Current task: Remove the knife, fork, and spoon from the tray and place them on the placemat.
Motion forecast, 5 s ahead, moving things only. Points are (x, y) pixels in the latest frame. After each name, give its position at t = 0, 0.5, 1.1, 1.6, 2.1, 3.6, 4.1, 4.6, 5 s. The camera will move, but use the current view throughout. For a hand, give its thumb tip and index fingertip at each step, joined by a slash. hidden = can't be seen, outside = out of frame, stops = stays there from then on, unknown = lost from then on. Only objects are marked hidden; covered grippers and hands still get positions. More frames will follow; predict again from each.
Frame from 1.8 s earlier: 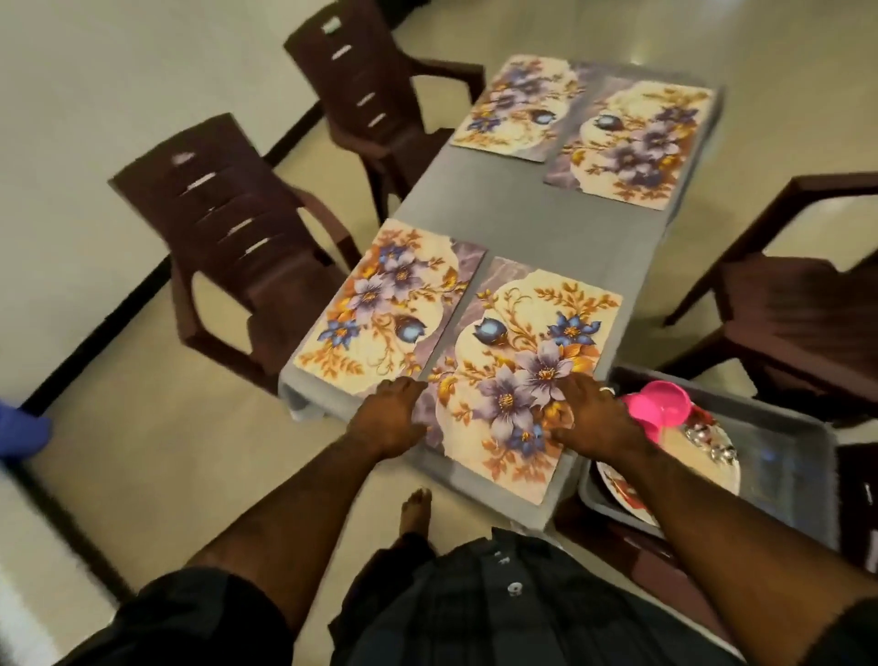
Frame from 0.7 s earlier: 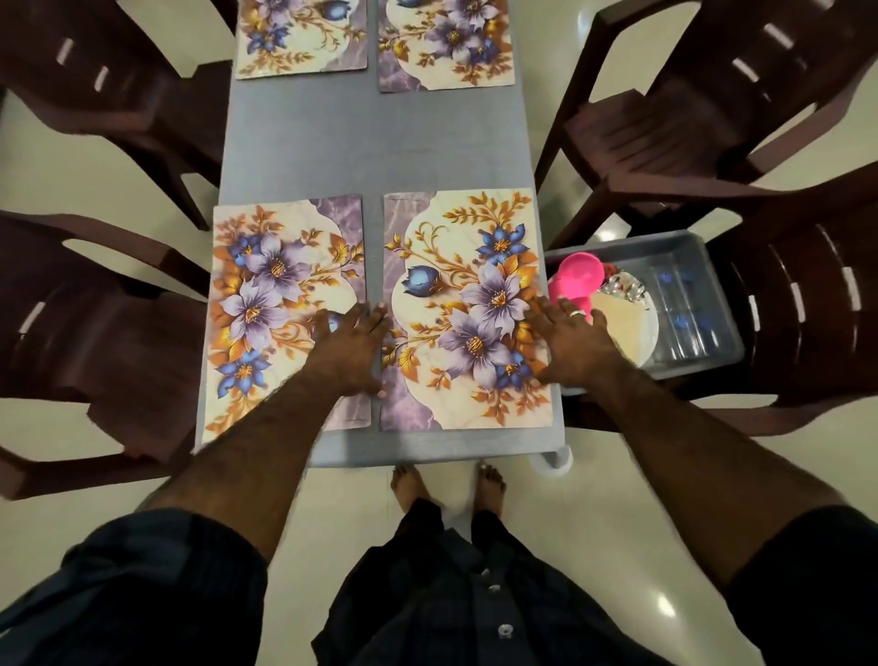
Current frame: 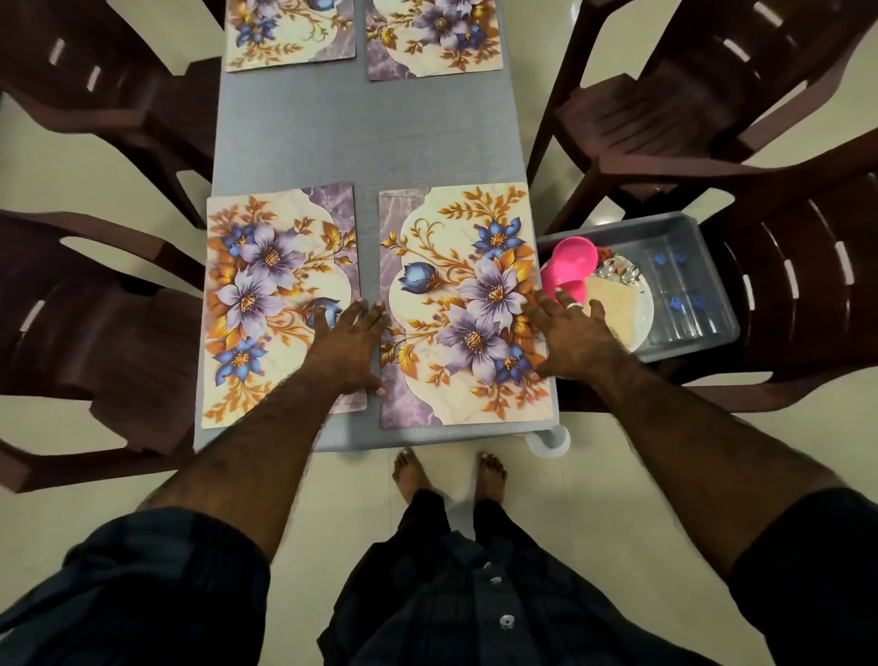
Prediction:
floral placemat: (281, 301) (281, 301) (290, 300) (305, 239) (300, 264) (294, 280) (283, 281) stops
left hand: (389, 386)/(383, 309) (361, 375)/(351, 288) (207, 399)/(210, 331) (221, 329)/(219, 265) (212, 371)/(209, 294) (201, 369)/(192, 280) (345, 372)/(347, 295) (439, 318)/(427, 264) (408, 316)/(399, 249)
right hand: (527, 373)/(526, 298) (504, 334)/(502, 253) (334, 390)/(334, 313) (341, 325)/(339, 253) (336, 358)/(337, 283) (356, 339)/(375, 262) (509, 345)/(539, 288) (527, 302)/(532, 248) (507, 283)/(501, 224)

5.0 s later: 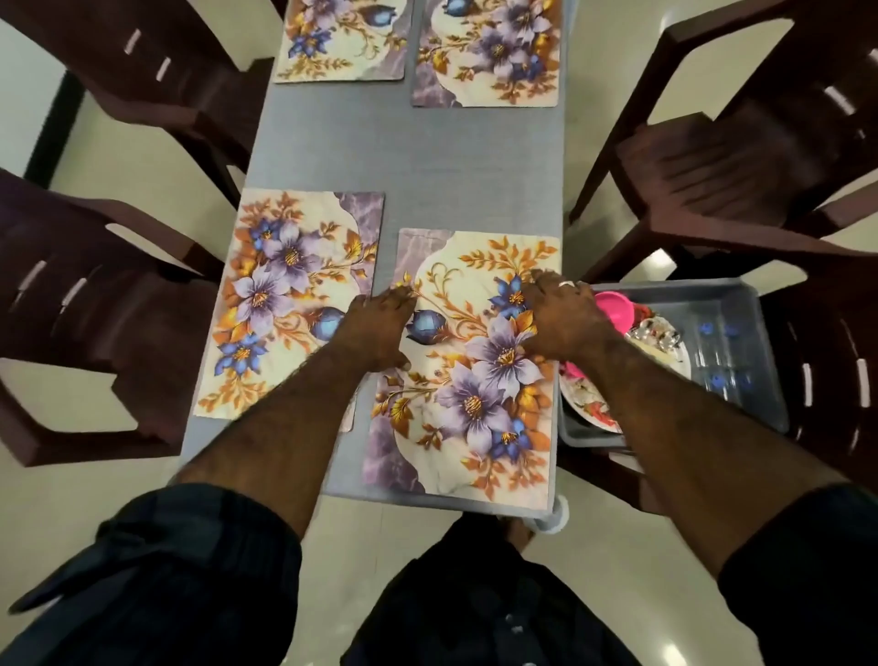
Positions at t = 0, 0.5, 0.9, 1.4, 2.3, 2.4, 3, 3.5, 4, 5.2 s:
stack of pink bowls: (576, 365) (576, 365) (576, 365) (576, 365) (584, 351) (584, 351) (674, 326) (728, 315) (743, 315) (743, 315)
pink bowl: (613, 310) (613, 310) (613, 310) (613, 310) (613, 312) (617, 312) (737, 329) (757, 362) (751, 350) (751, 350)
beige paper napkins: (643, 379) (643, 379) (643, 379) (643, 379) (643, 379) (643, 379) (643, 379) (643, 379) (643, 371) (726, 372)
left hand: (409, 365)/(411, 293) (444, 336)/(443, 263) (638, 325)/(633, 257) (630, 373)/(603, 354) (580, 337)/(572, 322) (577, 338)/(570, 327) (672, 325)/(655, 329) (718, 321)/(696, 325) (639, 338)/(616, 331) (702, 360)/(704, 347)
right hand: (520, 348)/(524, 281) (552, 319)/(570, 255) (752, 333)/(780, 278) (694, 393)/(688, 356) (635, 309)/(632, 299) (640, 312)/(638, 303) (749, 349)/(748, 348) (758, 382)/(767, 383) (699, 377)/(703, 384) (752, 364)/(757, 356)

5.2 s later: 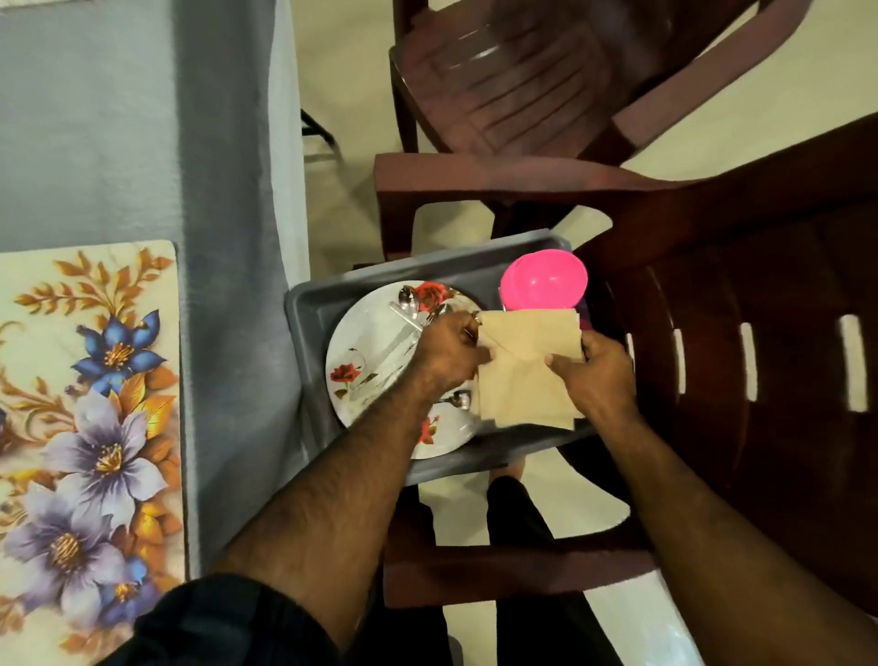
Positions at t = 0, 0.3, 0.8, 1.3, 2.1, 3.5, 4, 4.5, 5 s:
beige paper napkins: (528, 367) (560, 373) (570, 369) stops
steel table knife: hidden hidden hidden hidden (367, 335) (367, 400) (95, 514) outside (44, 663)
steel spoon: hidden hidden hidden hidden hidden (423, 337) (172, 435) (73, 659) (104, 649)
steel fork: hidden hidden hidden hidden hidden (441, 347) (280, 553) hidden hidden
left hand: (488, 363)/(482, 347) (505, 378)/(507, 366) (389, 399)/(387, 387) (400, 373)/(393, 350) (363, 354)/(361, 345) (351, 394)/(355, 384) outside/(3, 528) outside outside
right hand: (548, 359)/(558, 344) (586, 366)/(602, 351) (473, 398)/(470, 364) (448, 376)/(457, 353) (447, 349)/(449, 347) (434, 377)/(426, 361) (146, 517)/(199, 540) outside outside/(149, 650)

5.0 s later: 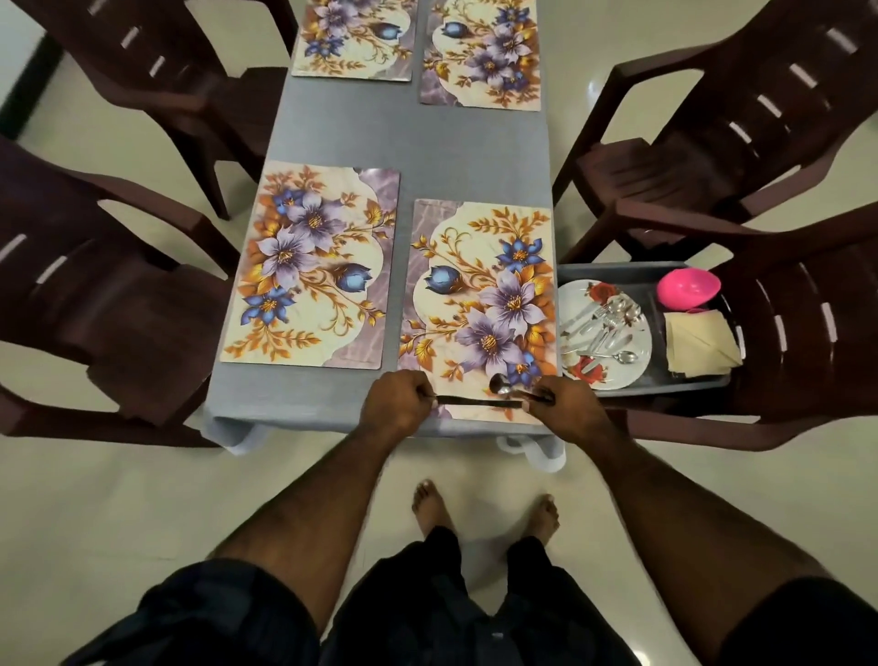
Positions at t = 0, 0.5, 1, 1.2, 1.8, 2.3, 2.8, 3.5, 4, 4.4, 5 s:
steel spoon: (519, 390) (518, 387) (507, 348) (501, 317) (487, 222) (487, 213) stops
steel fork: hidden hidden (500, 356) (506, 323) (499, 224) (503, 218) (489, 215) (489, 229) stops
left hand: (437, 398)/(430, 396) (436, 403)/(429, 396) (472, 346)/(462, 341) (469, 315)/(465, 314) (451, 222)/(449, 220) (456, 197)/(447, 207) (461, 211)/(461, 213) (455, 225)/(450, 231) (529, 247)/(523, 259) (636, 325)/(624, 330) (579, 324)/(572, 316)
right hand: (524, 406)/(538, 398) (525, 408)/(534, 395) (533, 369)/(524, 364) (531, 337)/(524, 321) (520, 229)/(517, 223) (520, 219)/(522, 204) (496, 227)/(498, 216) (532, 227)/(530, 230) (604, 264)/(605, 269) (674, 350)/(680, 357) (627, 340)/(626, 342)

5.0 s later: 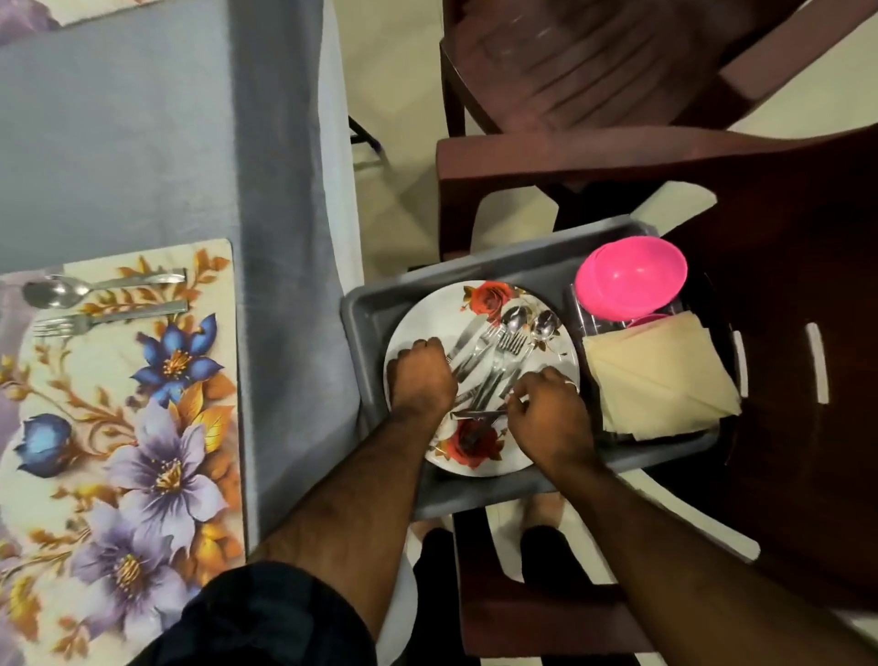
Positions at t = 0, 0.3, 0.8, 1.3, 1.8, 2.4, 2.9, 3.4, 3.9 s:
steel table knife: (461, 341) (461, 341) (445, 343) (444, 339) (417, 352) (420, 374) (177, 648) outside outside
steel fork: hidden hidden (492, 368) (492, 368) (462, 364) (489, 399) (192, 643) outside outside
steel spoon: hidden hidden hidden (502, 329) (537, 326) (512, 359) (296, 419) outside outside
left hand: (446, 370)/(437, 354) (449, 369)/(436, 354) (442, 355)/(426, 355) (436, 359)/(430, 353) (420, 365)/(417, 357) (430, 385)/(420, 379) outside outside outside
right hand: (516, 400)/(520, 399) (514, 332)/(533, 313) (508, 318)/(525, 316) (503, 317)/(508, 313) (465, 352)/(486, 328) (496, 348)/(507, 339) (263, 393)/(266, 391) outside outside

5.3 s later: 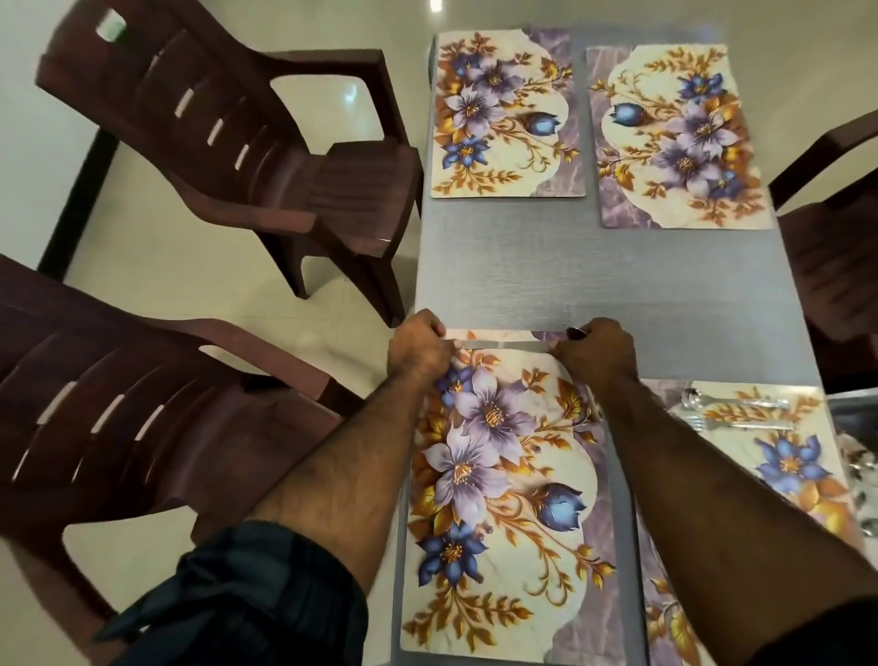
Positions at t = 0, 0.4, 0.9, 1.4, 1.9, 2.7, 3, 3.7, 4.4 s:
steel fork: hidden (554, 389) (539, 499) (524, 637) (515, 644) (526, 643) stops
steel spoon: (575, 338) (595, 392) (621, 504) (602, 641) (597, 645) outside outside outside outside
left hand: (454, 341)/(440, 337) (479, 353)/(476, 366) (484, 496)/(483, 499) (464, 632)/(463, 644) (462, 632)/(465, 633) (511, 620)/(496, 619) outside (472, 652)/(472, 658) (531, 597)/(515, 568)
right hand: (553, 342)/(576, 345) (581, 331)/(574, 348) (591, 489)/(590, 483) (577, 624)/(576, 619) (572, 626)/(577, 617) (582, 579)/(577, 566) (611, 568)/(606, 557) (576, 651)/(573, 650) (702, 609)/(704, 616)

